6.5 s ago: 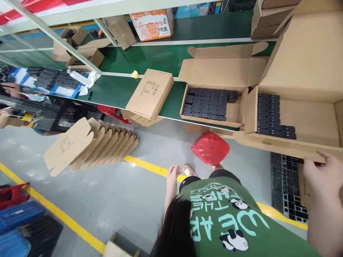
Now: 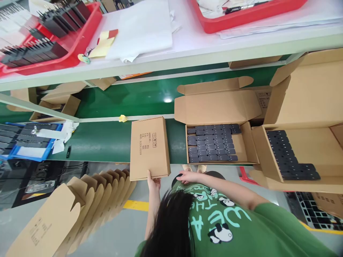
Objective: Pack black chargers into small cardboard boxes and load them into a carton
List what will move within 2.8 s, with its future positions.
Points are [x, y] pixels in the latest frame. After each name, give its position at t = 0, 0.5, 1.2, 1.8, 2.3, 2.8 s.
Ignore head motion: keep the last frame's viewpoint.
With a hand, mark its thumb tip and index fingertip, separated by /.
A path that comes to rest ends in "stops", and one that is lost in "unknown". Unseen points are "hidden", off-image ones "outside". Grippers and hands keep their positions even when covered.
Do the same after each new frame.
bunch of black chargers: hidden [196, 140] [194, 138] [203, 153] [205, 156] [202, 146]
left hand: [151, 170]/[154, 169] [128, 183]/[130, 186] [185, 157]/[185, 155] [207, 171]/[197, 139] [204, 175]/[199, 140] [184, 159]/[183, 153]
right hand: [177, 178]/[178, 173] [195, 145]/[194, 138] [194, 145]/[194, 136] [203, 168]/[210, 150] [201, 169]/[213, 156] [201, 152]/[201, 140]

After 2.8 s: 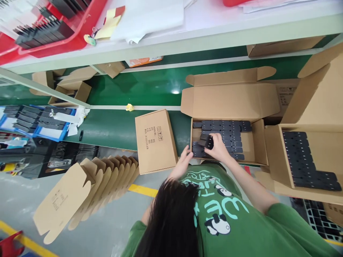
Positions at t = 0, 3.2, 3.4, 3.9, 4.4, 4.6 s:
small printed cardboard box of chargers: [155, 141] [124, 140] [121, 136] [150, 133] [136, 132] [136, 132]
left hand: [187, 152]/[186, 146] [81, 164]/[92, 159] [66, 167]/[77, 160] [101, 181]/[108, 178] [148, 150]/[150, 144] [152, 150]/[155, 141]
right hand: [205, 147]/[207, 135] [180, 137]/[174, 138] [172, 102]/[167, 96] [164, 99]/[168, 99] [162, 143]/[160, 135] [167, 149]/[161, 138]

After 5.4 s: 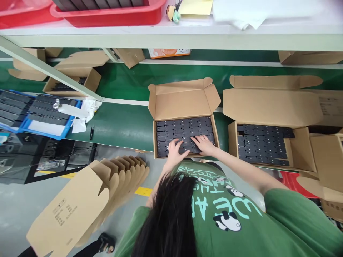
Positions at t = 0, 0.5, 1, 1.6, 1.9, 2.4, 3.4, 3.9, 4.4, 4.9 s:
bunch of black chargers: [194, 146] [199, 144] [220, 129] [234, 149] [235, 159] [232, 160] [230, 159] [236, 171] [242, 171] [244, 176]
left hand: [188, 151]/[184, 142] [194, 154]/[189, 149] [222, 146]/[209, 127] [224, 162]/[225, 135] [222, 169]/[225, 141] [215, 166]/[222, 142] [228, 153]/[223, 149] [223, 162]/[230, 158] [224, 165]/[238, 158] [231, 174]/[249, 175]
right hand: [201, 152]/[192, 138] [202, 151]/[197, 138] [211, 145]/[219, 136] [241, 166]/[249, 143] [242, 170]/[259, 149] [236, 172]/[252, 151] [227, 164]/[238, 150] [249, 183]/[238, 164] [265, 182]/[251, 166] [256, 151]/[266, 146]

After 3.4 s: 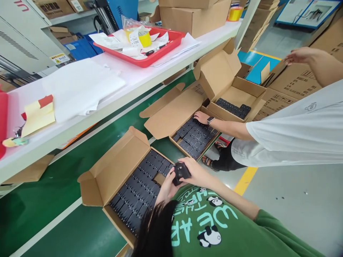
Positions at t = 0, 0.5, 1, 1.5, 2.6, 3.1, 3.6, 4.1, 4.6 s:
bunch of black chargers: [181, 173] [189, 180] [192, 174] [194, 179] [188, 183] [186, 184] [190, 181] [186, 165] [189, 156]
left hand: [175, 171]/[176, 167] [177, 184]/[184, 170] [181, 183]/[188, 163] [183, 191]/[196, 173] [178, 195]/[189, 176] [177, 198]/[187, 178] unknown
right hand: [181, 181]/[177, 163] [196, 185]/[180, 177] [202, 171]/[189, 168] [196, 143]/[198, 134] [191, 144]/[195, 135] [192, 144]/[196, 135] [196, 190]/[180, 172] [188, 160]/[185, 157] [192, 166]/[194, 143]

